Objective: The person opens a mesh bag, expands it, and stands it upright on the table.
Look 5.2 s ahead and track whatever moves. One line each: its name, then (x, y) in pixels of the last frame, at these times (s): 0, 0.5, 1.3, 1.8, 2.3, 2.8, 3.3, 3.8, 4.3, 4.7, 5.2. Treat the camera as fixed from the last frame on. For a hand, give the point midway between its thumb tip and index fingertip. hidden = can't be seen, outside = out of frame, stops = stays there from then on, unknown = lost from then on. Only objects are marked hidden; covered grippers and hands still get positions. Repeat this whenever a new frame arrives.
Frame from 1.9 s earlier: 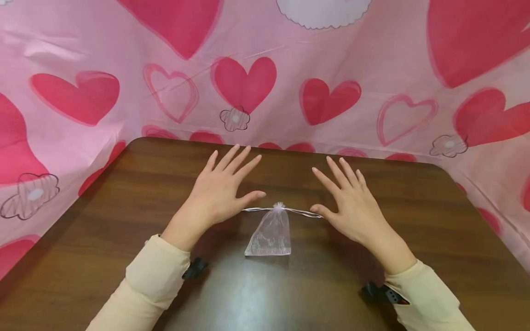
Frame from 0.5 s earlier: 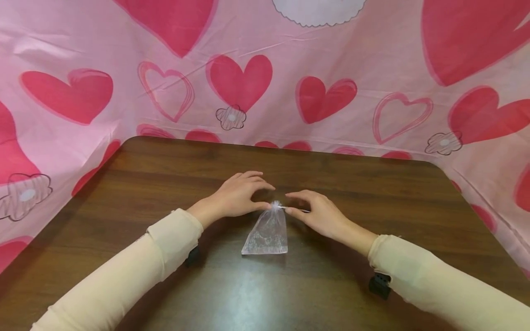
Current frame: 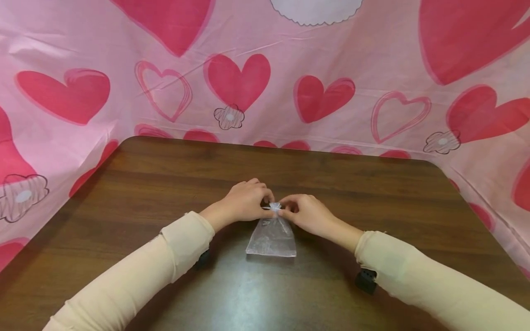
sheer white mesh drawstring bag: (272, 234) (277, 239) (278, 226) (276, 228) (276, 226) (277, 227) (275, 225) (277, 221) (279, 219) stops
left hand: (274, 213) (279, 209) (279, 196) (280, 197) (279, 197) (282, 201) (277, 197) (275, 195) (273, 193) (272, 192) (269, 190)
right hand: (279, 211) (282, 208) (287, 198) (288, 195) (289, 200) (291, 203) (291, 201) (293, 199) (295, 198) (297, 197) (300, 196)

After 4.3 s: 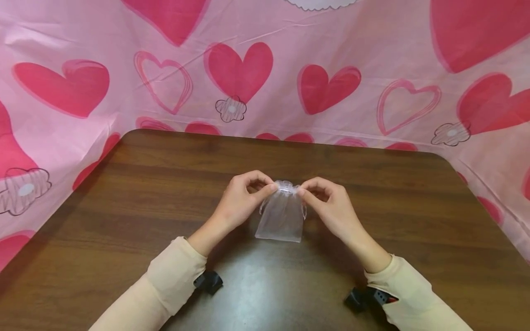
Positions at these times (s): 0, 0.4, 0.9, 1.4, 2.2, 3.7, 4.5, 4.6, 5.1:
sheer white mesh drawstring bag: (282, 214) (282, 213) (282, 212) (284, 212) (285, 212) (286, 224) (284, 211) (285, 211) (287, 198)
left hand: (276, 187) (274, 186) (271, 184) (270, 184) (269, 183) (264, 192) (270, 194) (270, 195) (269, 186)
right hand: (299, 192) (300, 192) (303, 191) (308, 190) (309, 190) (311, 199) (314, 194) stops

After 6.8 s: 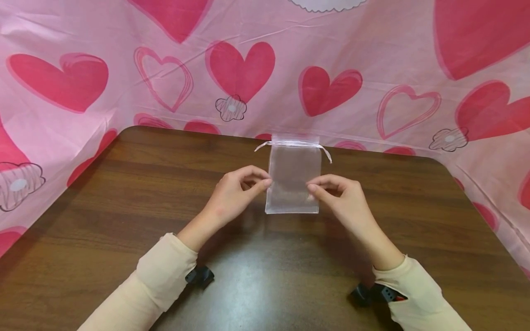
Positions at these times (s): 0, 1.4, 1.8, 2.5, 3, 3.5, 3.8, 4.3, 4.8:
sheer white mesh drawstring bag: (294, 176) (283, 188) (285, 192) (290, 202) (289, 209) (296, 219) (299, 218) (286, 192) (288, 200)
left hand: (270, 182) (269, 182) (270, 189) (281, 189) (285, 203) (285, 203) (285, 207) (279, 198) (285, 203)
right hand: (309, 187) (317, 182) (312, 184) (304, 196) (298, 201) (298, 203) (300, 198) (310, 187) (296, 200)

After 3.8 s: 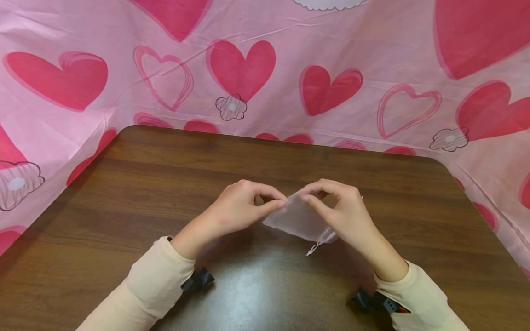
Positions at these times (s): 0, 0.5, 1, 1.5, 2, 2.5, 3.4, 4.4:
sheer white mesh drawstring bag: (300, 218) (287, 192) (289, 199) (293, 203) stops
left hand: (286, 207) (280, 197) (286, 203) (288, 197) (289, 198) (290, 194) (286, 197) (290, 196)
right hand: (301, 198) (311, 187) (297, 200) stops

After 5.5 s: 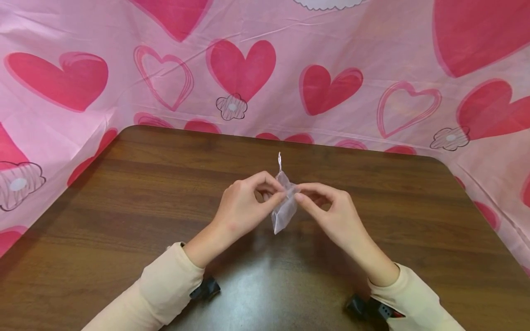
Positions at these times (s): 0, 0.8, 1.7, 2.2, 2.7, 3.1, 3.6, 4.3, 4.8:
left hand: (283, 195) (283, 194) (283, 194) (283, 193) (279, 191) (285, 192) (280, 193) (285, 192) (283, 182)

